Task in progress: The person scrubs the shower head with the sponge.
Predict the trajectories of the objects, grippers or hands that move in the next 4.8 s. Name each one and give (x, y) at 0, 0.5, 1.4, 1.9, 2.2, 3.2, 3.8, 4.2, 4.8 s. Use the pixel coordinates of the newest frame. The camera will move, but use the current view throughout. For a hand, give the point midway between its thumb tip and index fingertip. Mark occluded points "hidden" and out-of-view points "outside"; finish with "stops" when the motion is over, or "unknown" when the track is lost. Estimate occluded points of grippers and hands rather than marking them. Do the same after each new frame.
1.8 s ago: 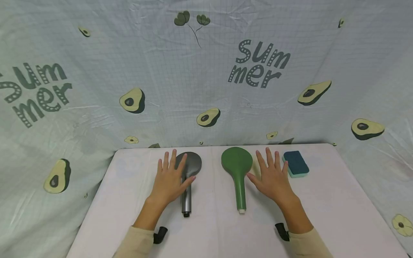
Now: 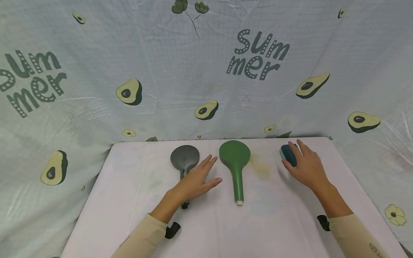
green shower head: (236, 164) (236, 164) (235, 164) (235, 163) (233, 161) (231, 158) (230, 149) (229, 146) (229, 144)
blue and mint sponge: (290, 156) (290, 156) (290, 155) (290, 154) (290, 154) (287, 151) (261, 137) (238, 141) (226, 140)
left hand: (216, 168) (227, 172) (236, 177) (233, 176) (232, 172) (231, 174) (228, 170) (227, 166) (228, 165)
right hand: (284, 152) (286, 151) (286, 149) (285, 150) (286, 151) (284, 147) (256, 140) (234, 149) (221, 149)

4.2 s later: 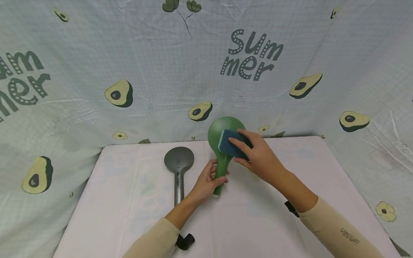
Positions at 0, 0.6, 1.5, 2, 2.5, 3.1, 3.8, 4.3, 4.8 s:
green shower head: (224, 148) (224, 146) (219, 140) (221, 142) (222, 144) (219, 140) (220, 144) (218, 140) (215, 141)
blue and mint sponge: (234, 145) (221, 144) (217, 151) (225, 115) (224, 123) (216, 144) (223, 129) (225, 138) (234, 122)
left hand: (222, 169) (223, 167) (219, 165) (221, 163) (219, 164) (217, 163) (215, 163) (214, 162) (211, 163)
right hand: (229, 152) (216, 151) (213, 158) (220, 123) (218, 132) (213, 150) (217, 139) (221, 146) (226, 131)

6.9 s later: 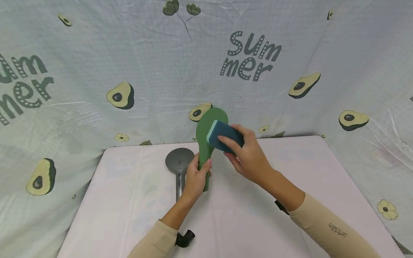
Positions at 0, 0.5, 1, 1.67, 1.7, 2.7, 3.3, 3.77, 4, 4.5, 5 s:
green shower head: (207, 140) (213, 141) (221, 144) (226, 147) (226, 147) (223, 147) (223, 150) (224, 149) (222, 149) (216, 146) (215, 147)
blue and mint sponge: (225, 137) (228, 127) (234, 119) (222, 139) (224, 135) (220, 147) (221, 131) (218, 141) (235, 114) (223, 149) (238, 119)
left hand: (208, 157) (211, 157) (217, 161) (221, 162) (221, 163) (221, 165) (221, 167) (219, 166) (217, 166) (212, 163) (211, 164)
right hand: (220, 145) (223, 135) (231, 127) (220, 145) (221, 141) (216, 154) (216, 140) (214, 147) (228, 124) (219, 156) (231, 130)

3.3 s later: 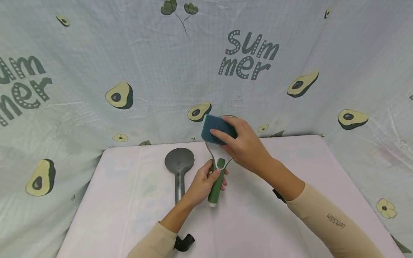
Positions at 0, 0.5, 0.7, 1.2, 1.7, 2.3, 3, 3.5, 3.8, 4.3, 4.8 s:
green shower head: (222, 149) (223, 149) (221, 148) (215, 145) (214, 146) (209, 143) (207, 141) (206, 145) (206, 145) (205, 143) (203, 143)
blue and mint sponge: (219, 130) (216, 140) (233, 113) (222, 148) (236, 118) (217, 151) (218, 154) (230, 128) (226, 137) (224, 141) (230, 129)
left hand: (220, 167) (218, 166) (216, 166) (210, 162) (209, 164) (205, 161) (205, 161) (205, 163) (205, 163) (206, 162) (202, 163)
right hand: (214, 139) (213, 147) (226, 123) (217, 155) (229, 129) (212, 159) (215, 161) (227, 138) (222, 147) (219, 152) (230, 133)

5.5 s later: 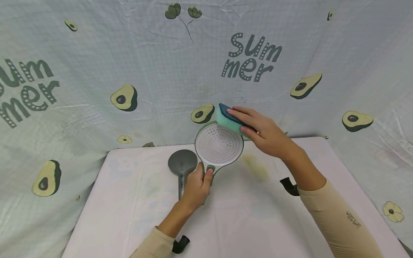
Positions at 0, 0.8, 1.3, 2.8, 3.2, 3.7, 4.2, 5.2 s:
green shower head: (216, 153) (217, 149) (219, 152) (220, 150) (219, 147) (209, 141) (201, 135) (210, 127)
blue and mint sponge: (234, 121) (247, 126) (223, 138) (225, 143) (221, 150) (255, 136) (256, 139) (223, 136)
left hand: (210, 172) (209, 165) (212, 168) (212, 165) (212, 165) (206, 157) (198, 143) (201, 128)
right hand: (231, 122) (246, 127) (220, 147) (220, 157) (218, 157) (252, 139) (252, 141) (220, 146)

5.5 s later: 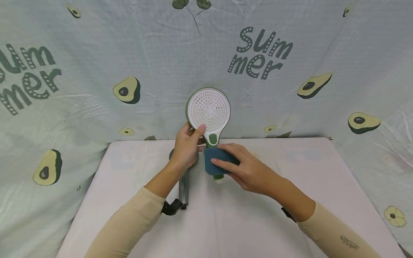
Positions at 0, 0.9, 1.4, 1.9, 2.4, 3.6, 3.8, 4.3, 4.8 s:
green shower head: (210, 123) (214, 122) (207, 119) (208, 120) (207, 122) (198, 116) (199, 116) (196, 115) (194, 114)
blue and mint sponge: (221, 161) (226, 142) (225, 173) (222, 139) (218, 175) (227, 158) (222, 145) (224, 146) (217, 173)
left hand: (202, 123) (204, 121) (199, 120) (202, 121) (203, 123) (190, 119) (190, 119) (188, 119) (184, 117)
right hand: (217, 168) (221, 150) (221, 177) (219, 144) (218, 180) (223, 163) (220, 149) (224, 151) (217, 180)

